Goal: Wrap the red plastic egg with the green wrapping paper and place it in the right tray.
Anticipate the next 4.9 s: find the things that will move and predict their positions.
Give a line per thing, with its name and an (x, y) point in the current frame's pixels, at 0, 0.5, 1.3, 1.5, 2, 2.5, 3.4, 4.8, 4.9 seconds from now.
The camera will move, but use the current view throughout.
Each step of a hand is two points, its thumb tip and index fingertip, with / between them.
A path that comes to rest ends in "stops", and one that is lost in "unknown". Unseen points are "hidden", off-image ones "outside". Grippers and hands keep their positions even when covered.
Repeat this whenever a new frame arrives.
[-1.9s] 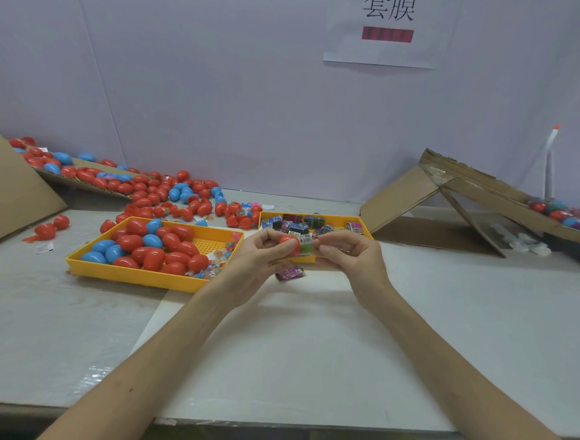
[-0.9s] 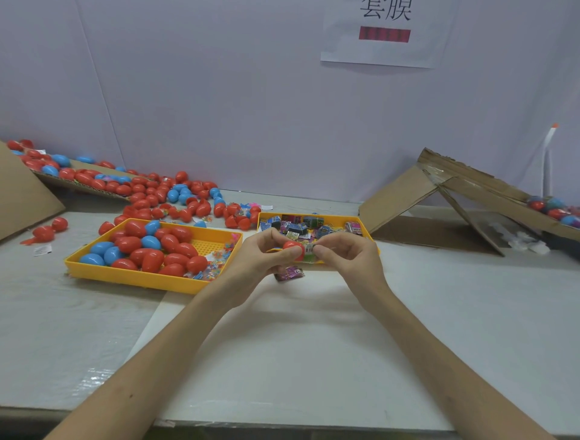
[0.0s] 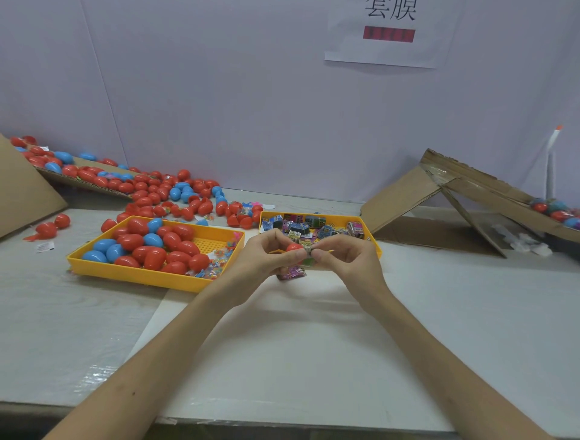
red plastic egg: (295, 250) (297, 252) (299, 259) (300, 261) (310, 248) (303, 250) stops
green printed wrapper: (308, 254) (308, 255) (309, 258) (310, 262) (308, 248) (300, 241) stops
left hand: (307, 254)/(296, 253) (306, 251)/(307, 247) (310, 265)/(299, 256) (309, 265)/(301, 256) (302, 253)/(299, 251) (299, 241)/(313, 243) (301, 242)/(319, 244) stops
right hand: (312, 251)/(312, 248) (308, 253)/(311, 238) (300, 267)/(301, 250) (297, 269)/(302, 253) (301, 259)/(323, 240) (304, 258)/(307, 236) (308, 253)/(313, 235) (310, 251)/(314, 228) (310, 253)/(311, 233)

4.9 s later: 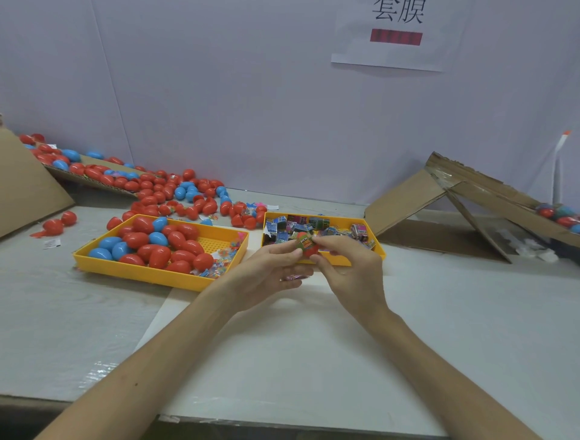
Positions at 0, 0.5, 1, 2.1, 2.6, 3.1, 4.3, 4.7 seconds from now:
green printed wrapper: (304, 241) (304, 246) (304, 249) (307, 250) (306, 250) (304, 250) (307, 251) (308, 255)
left hand: (307, 248)/(319, 247) (303, 244)/(315, 239) (305, 254)/(310, 247) (305, 252)/(309, 241) (305, 252)/(310, 241) (305, 248)/(310, 242) (299, 246)/(302, 237) (301, 249)/(303, 243)
right hand: (314, 254)/(315, 235) (309, 259)/(312, 237) (312, 261)/(314, 244) (310, 263)/(314, 250) (310, 263)/(315, 252) (310, 261)/(310, 244) (312, 252)/(311, 240) (314, 256)/(314, 244)

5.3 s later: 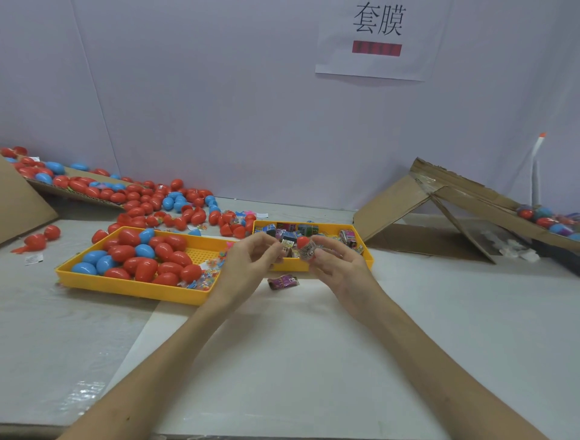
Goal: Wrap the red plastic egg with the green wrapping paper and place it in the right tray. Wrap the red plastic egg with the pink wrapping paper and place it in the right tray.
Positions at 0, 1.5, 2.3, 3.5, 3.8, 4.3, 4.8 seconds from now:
left hand: (280, 246)/(282, 249) (215, 249)/(215, 234) (214, 235)/(226, 245) (282, 281)/(287, 275) stops
right hand: (316, 249)/(309, 238) (294, 288)/(287, 275) (298, 279)/(295, 281) (300, 289)/(294, 290) (298, 291)/(295, 290) (297, 295)/(287, 285) (292, 297)/(294, 293)

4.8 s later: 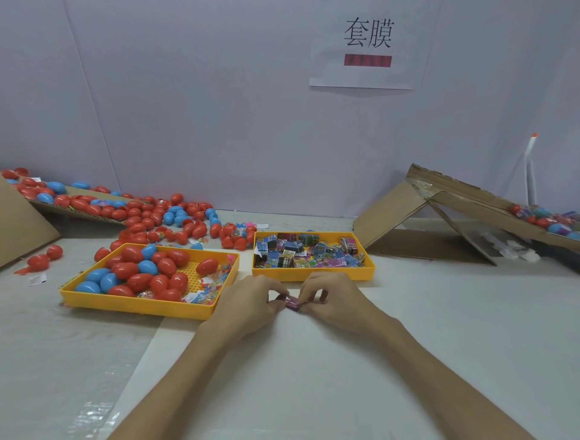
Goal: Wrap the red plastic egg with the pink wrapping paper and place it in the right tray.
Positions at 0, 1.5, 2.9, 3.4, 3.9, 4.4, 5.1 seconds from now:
pink printed wrapper: (290, 302) (301, 284) (294, 287) (292, 282) (294, 277) (303, 266) (296, 267)
left hand: (288, 292)/(292, 285) (300, 285)/(298, 295) (287, 286)/(287, 298) (292, 279)/(293, 300) (293, 276)/(298, 295) (277, 269)/(288, 261) (282, 265)/(280, 252)
right hand: (296, 307)/(298, 304) (302, 285)/(309, 281) (300, 286)/(302, 274) (304, 278)/(300, 263) (303, 279)/(298, 247) (317, 269)/(312, 238) (316, 270)/(308, 238)

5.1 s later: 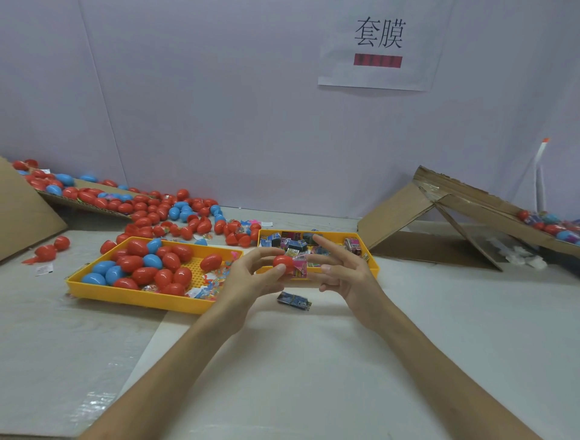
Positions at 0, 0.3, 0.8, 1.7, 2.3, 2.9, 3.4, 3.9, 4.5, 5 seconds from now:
red plastic egg: (284, 264) (285, 262) (287, 264) (293, 277) (294, 275) (293, 280) (295, 282) (295, 279) stops
pink printed wrapper: (300, 266) (305, 260) (307, 262) (305, 277) (304, 277) (304, 281) (304, 283) (305, 274) (303, 275) (297, 268)
left hand: (286, 263)/(284, 251) (284, 263)/(282, 250) (286, 267)/(284, 255) (303, 280)/(303, 265) (300, 284)/(299, 266) (299, 287)/(300, 270) (301, 288)/(303, 271) (302, 282)/(299, 270) (301, 283)/(298, 273) (291, 272)/(292, 271)
right hand: (319, 269)/(313, 237) (326, 264)/(320, 235) (329, 261)/(320, 235) (309, 276)/(309, 263) (308, 272)/(306, 269) (306, 276)/(305, 273) (305, 278)/(303, 274) (301, 285)/(299, 263) (297, 285)/(297, 260) (300, 275)/(307, 271)

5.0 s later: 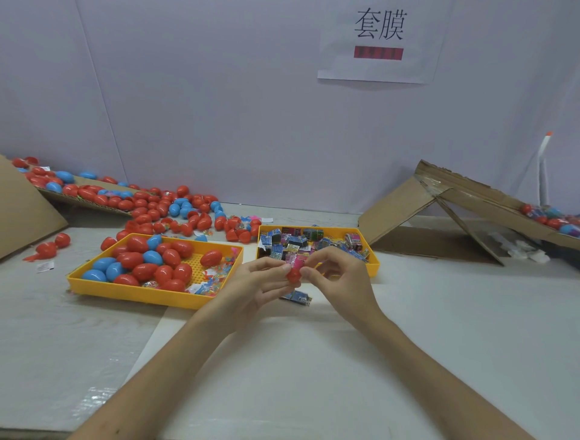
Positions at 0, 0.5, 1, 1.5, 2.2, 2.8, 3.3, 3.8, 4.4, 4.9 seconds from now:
left hand: (291, 267)/(292, 266) (291, 266)/(299, 261) (291, 269)/(296, 264) (291, 267)/(296, 262) (292, 264)/(302, 261) (293, 264)/(302, 265) (292, 257)/(306, 263) (293, 262)/(307, 266) stops
right hand: (299, 270)/(307, 266) (299, 273)/(300, 252) (300, 276)/(305, 257) (299, 274)/(297, 247) (301, 273)/(302, 251) (300, 277)/(301, 260) (300, 273)/(302, 253) (300, 274)/(300, 252) (304, 272)/(302, 252) (301, 273)/(299, 247)

